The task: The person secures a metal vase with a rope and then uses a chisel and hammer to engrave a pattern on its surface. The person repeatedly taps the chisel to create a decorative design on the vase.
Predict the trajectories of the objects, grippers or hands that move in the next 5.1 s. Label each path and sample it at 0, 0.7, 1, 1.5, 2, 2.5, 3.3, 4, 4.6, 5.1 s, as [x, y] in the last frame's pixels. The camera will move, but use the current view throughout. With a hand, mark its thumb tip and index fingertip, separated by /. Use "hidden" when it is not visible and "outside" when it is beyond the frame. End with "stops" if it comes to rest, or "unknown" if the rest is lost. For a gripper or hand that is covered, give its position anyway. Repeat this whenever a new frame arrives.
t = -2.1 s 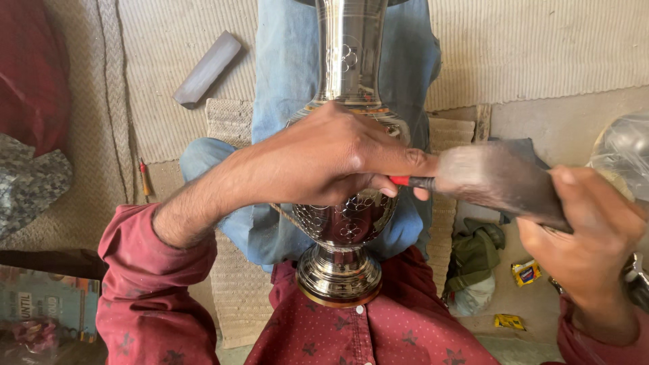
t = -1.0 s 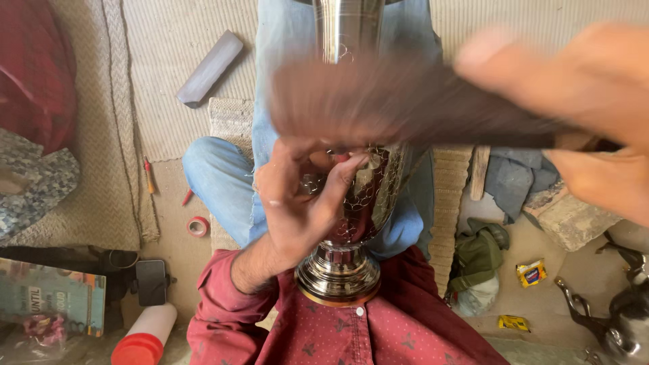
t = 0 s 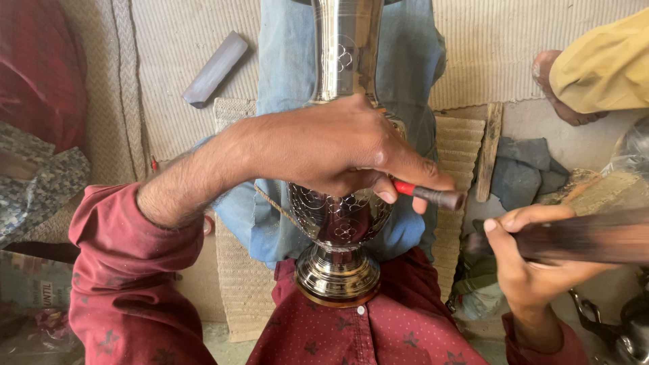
metal chisel with red band: [421, 193] [432, 197] [427, 202] [427, 158] [354, 148] [329, 141] [402, 133] [412, 162] [425, 189] [434, 181]
dark wooden mallet: [578, 239] [568, 264] [509, 236] [584, 151] [463, 114] [483, 42] [595, 78] [500, 156] [581, 218] [570, 238]
left hand: [395, 206]/[457, 186] [403, 207]/[476, 205] [402, 208]/[472, 213] [401, 171]/[453, 133] [361, 154]/[359, 112] [352, 152]/[321, 132] [393, 155]/[407, 114] [399, 178]/[440, 141] [394, 192]/[458, 175] [406, 194]/[473, 171]
right hand: [497, 222]/[593, 214] [495, 231]/[579, 236] [486, 222]/[529, 225] [502, 189]/[570, 148] [545, 153]/[530, 75] [573, 131]/[520, 52] [547, 159]/[552, 69] [513, 190]/[544, 154] [488, 212]/[535, 186] [494, 225]/[611, 209]

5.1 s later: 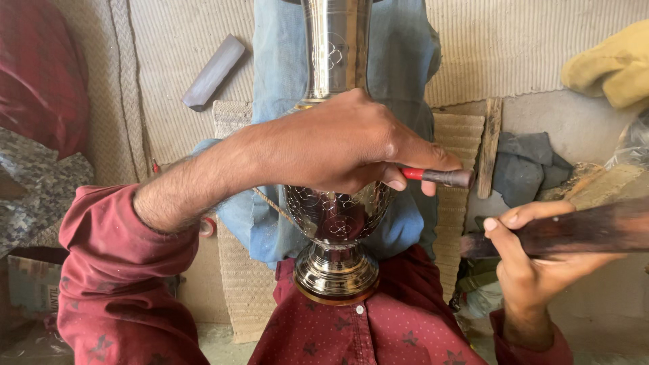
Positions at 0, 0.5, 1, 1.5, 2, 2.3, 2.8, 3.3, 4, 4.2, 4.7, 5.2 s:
metal chisel with red band: [430, 176] [389, 125] [390, 129] [416, 148] [293, 111] [253, 157] [280, 157] [329, 120] [359, 124] [361, 125] [397, 105] [411, 107]
dark wooden mallet: [573, 232] [499, 147] [548, 100] [593, 122] [557, 320] [409, 359] [512, 352] [487, 190] [492, 95] [646, 106] [558, 91] [517, 97]
left hand: [403, 191]/[469, 166] [388, 152]/[398, 104] [381, 155]/[390, 113] [396, 168]/[436, 126] [323, 137]/[312, 89] [280, 173]/[259, 146] [305, 173]/[280, 142] [347, 140]/[318, 101] [375, 133]/[342, 108] [379, 132]/[348, 111] [398, 126]/[389, 96] [407, 131]/[420, 77]
right hand: [495, 221]/[614, 201] [506, 184]/[556, 139] [566, 165]/[580, 163] [522, 183]/[571, 141] [464, 284]/[491, 278] [446, 319]/[449, 323] [454, 336]/[508, 340] [401, 231]/[421, 221] [549, 166]/[621, 108] [551, 156]/[586, 122] [577, 170]/[609, 97] [561, 157]/[627, 57]

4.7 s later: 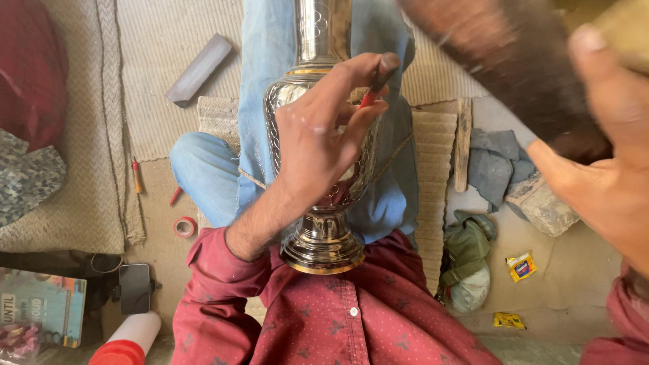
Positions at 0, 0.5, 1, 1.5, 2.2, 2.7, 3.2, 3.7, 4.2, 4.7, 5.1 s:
metal chisel with red band: [377, 83] [390, 85] [408, 94] [415, 119] [351, 94] [347, 110] [325, 125] [339, 119] [353, 114] [338, 105] [350, 111]
dark wooden mallet: [517, 71] [483, 80] [519, 99] [528, 133] [481, 96] [439, 89] [426, 71] [426, 122] [450, 90] [461, 86] [583, 90]
left hand: [379, 105]/[370, 73] [388, 111]/[397, 54] [392, 119]/[426, 64] [392, 142]/[439, 95] [359, 115]/[345, 64] [351, 119]/[344, 88] [341, 132]/[314, 116] [336, 143]/[300, 133] [353, 128]/[345, 98] [350, 128]/[340, 82] [351, 132]/[351, 91]
right hand: [540, 146]/[559, 68] [524, 135]/[569, 36] [489, 170]/[532, 93] [462, 193]/[502, 144] [484, 152]/[542, 90] [525, 147]/[521, 62] [532, 145]/[510, 70] [529, 142]/[484, 94] [528, 146]/[509, 71] [507, 142]/[525, 71] [502, 136]/[515, 119]

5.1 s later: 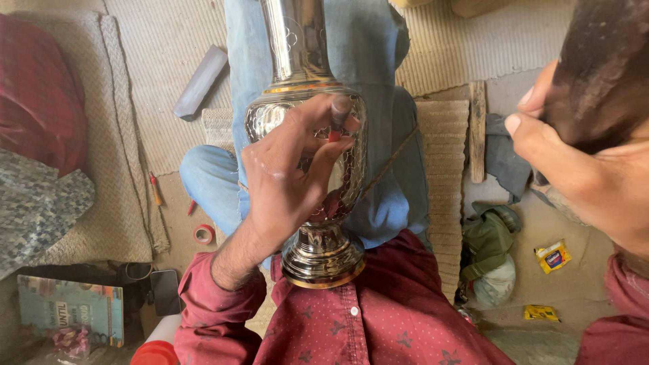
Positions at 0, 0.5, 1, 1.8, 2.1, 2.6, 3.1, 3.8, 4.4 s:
metal chisel with red band: [338, 120] [328, 133] [349, 121] [396, 146] [399, 175] [317, 128] [317, 134] [317, 143] [324, 144]
dark wooden mallet: [603, 71] [417, 66] [601, 73] [463, 151] [502, 175] [502, 187] [578, 102] [393, 73] [427, 90]
left hand: [342, 139]/[334, 100] [341, 141]/[321, 123] [351, 139]/[346, 105] [378, 167]/[419, 125] [376, 185]/[429, 164] [335, 148]/[311, 97] [330, 147]/[315, 105] [324, 159]/[314, 135] [329, 161]/[315, 139]
right hand: [512, 129]/[525, 109] [503, 137]/[466, 50] [517, 122]/[566, 24] [454, 193]/[480, 160] [439, 203]/[463, 187] [380, 202]/[430, 154] [501, 141]/[529, 111] [486, 143]/[442, 69] [502, 139]/[482, 66]

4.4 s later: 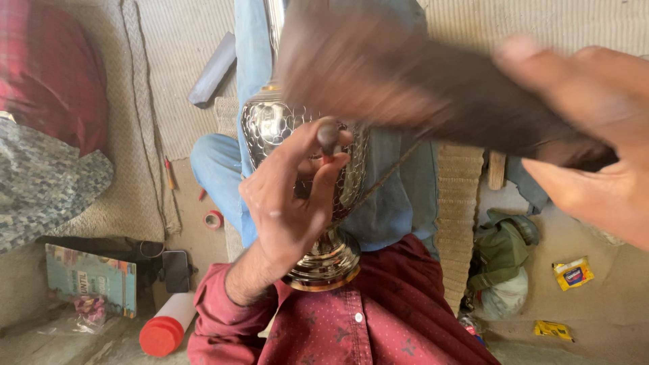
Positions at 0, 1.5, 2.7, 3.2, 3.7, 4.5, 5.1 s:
metal chisel with red band: [328, 143] [398, 203] [330, 147] [324, 146] [365, 151] [399, 205] [376, 148]
dark wooden mallet: [441, 91] [471, 214] [448, 99] [452, 97] [498, 122] [496, 220] [513, 163]
left hand: [333, 160]/[317, 138] [374, 202]/[435, 191] [335, 159]/[328, 129] [338, 159]/[318, 129] [345, 163]/[374, 126] [370, 218]/[437, 204] [356, 165]/[383, 122]
right hand: [523, 148]/[503, 69] [439, 229]/[489, 214] [527, 155]/[482, 85] [537, 148]/[505, 72] [507, 184]/[525, 141] [446, 232]/[492, 217] [492, 203]/[564, 170]

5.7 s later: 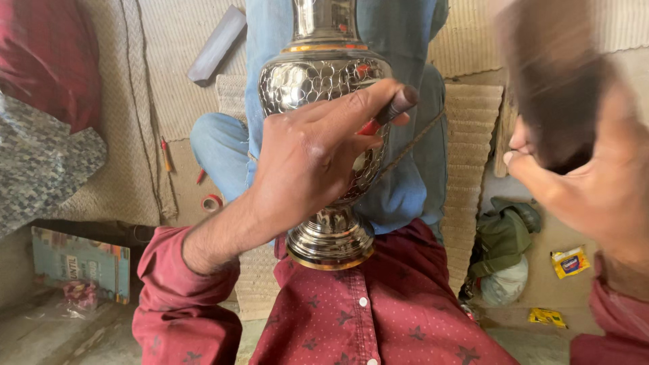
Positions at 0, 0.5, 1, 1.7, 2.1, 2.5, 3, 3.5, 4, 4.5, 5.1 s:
metal chisel with red band: [386, 113] [358, 118] [370, 119] [416, 180] [412, 202] [381, 104] [407, 135] [408, 135] [353, 128] [373, 117] [416, 162]
dark wooden mallet: [553, 81] [491, 66] [492, 82] [534, 196] [566, 256] [541, 263] [582, 192] [595, 138] [479, 94] [532, 74] [593, 214]
left hand: [354, 136]/[391, 81] [354, 138]/[352, 103] [366, 137]/[370, 99] [377, 186]/[450, 170] [378, 202]/[446, 203] [372, 135]/[393, 81] [378, 160]/[425, 103] [377, 158]/[430, 105] [356, 136]/[346, 88] [364, 140]/[360, 93] [377, 176]/[442, 138]
right hand: [510, 147]/[555, 57] [546, 134]/[544, 95] [558, 145]/[556, 54] [462, 212]/[523, 192] [461, 212]/[489, 213] [420, 214]/[463, 200] [489, 211]/[573, 201] [506, 183]/[578, 133] [544, 140]/[568, 60] [560, 145]/[576, 63] [512, 211]/[576, 190]

